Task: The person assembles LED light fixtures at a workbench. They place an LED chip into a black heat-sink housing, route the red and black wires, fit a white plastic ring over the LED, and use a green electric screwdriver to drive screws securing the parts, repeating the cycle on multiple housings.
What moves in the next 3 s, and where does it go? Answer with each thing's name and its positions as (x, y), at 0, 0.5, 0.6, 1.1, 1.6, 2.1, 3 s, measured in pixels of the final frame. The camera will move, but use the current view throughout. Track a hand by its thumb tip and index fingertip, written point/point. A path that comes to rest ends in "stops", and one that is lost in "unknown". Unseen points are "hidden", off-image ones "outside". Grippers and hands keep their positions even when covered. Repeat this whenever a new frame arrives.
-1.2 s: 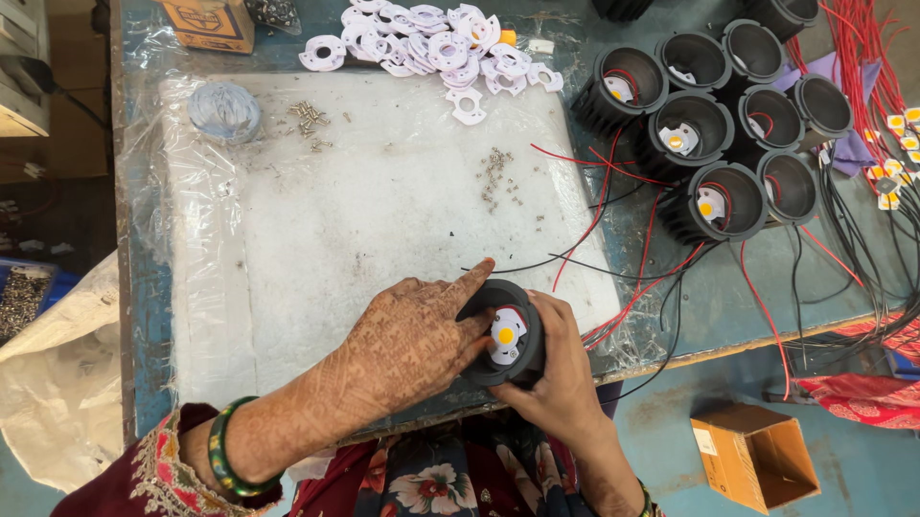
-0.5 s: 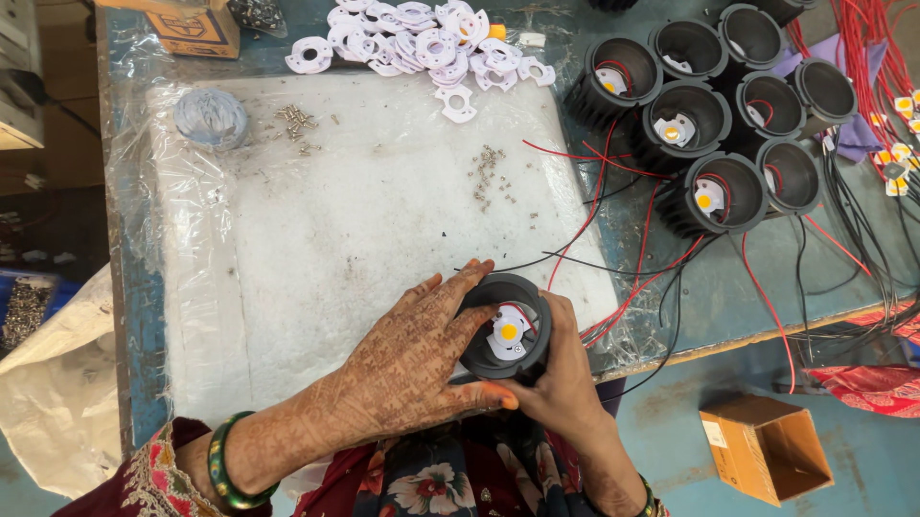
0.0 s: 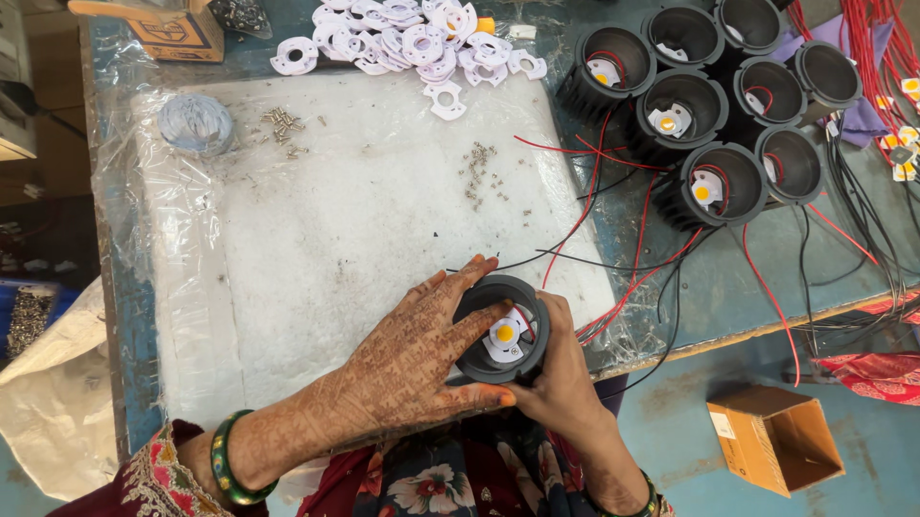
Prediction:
black heat-sink housing with LED and white ring: (500, 330) (499, 343) (498, 343) (475, 292) (462, 265) (480, 300) (474, 301)
red LED wire: (526, 322) (527, 330) (526, 330) (532, 332) (534, 301) (538, 338) (554, 324)
left hand: (504, 410)/(504, 305) (500, 418)/(517, 325) (497, 415)/(514, 325) (485, 338)/(479, 279) (457, 280)/(453, 247) (485, 343)/(479, 281) (480, 341)/(472, 278)
right hand: (485, 376)/(535, 292) (494, 384)/(524, 298) (497, 385)/(521, 297) (507, 367)/(529, 286) (547, 329)/(534, 342) (538, 348)/(528, 353) (578, 330)/(568, 344)

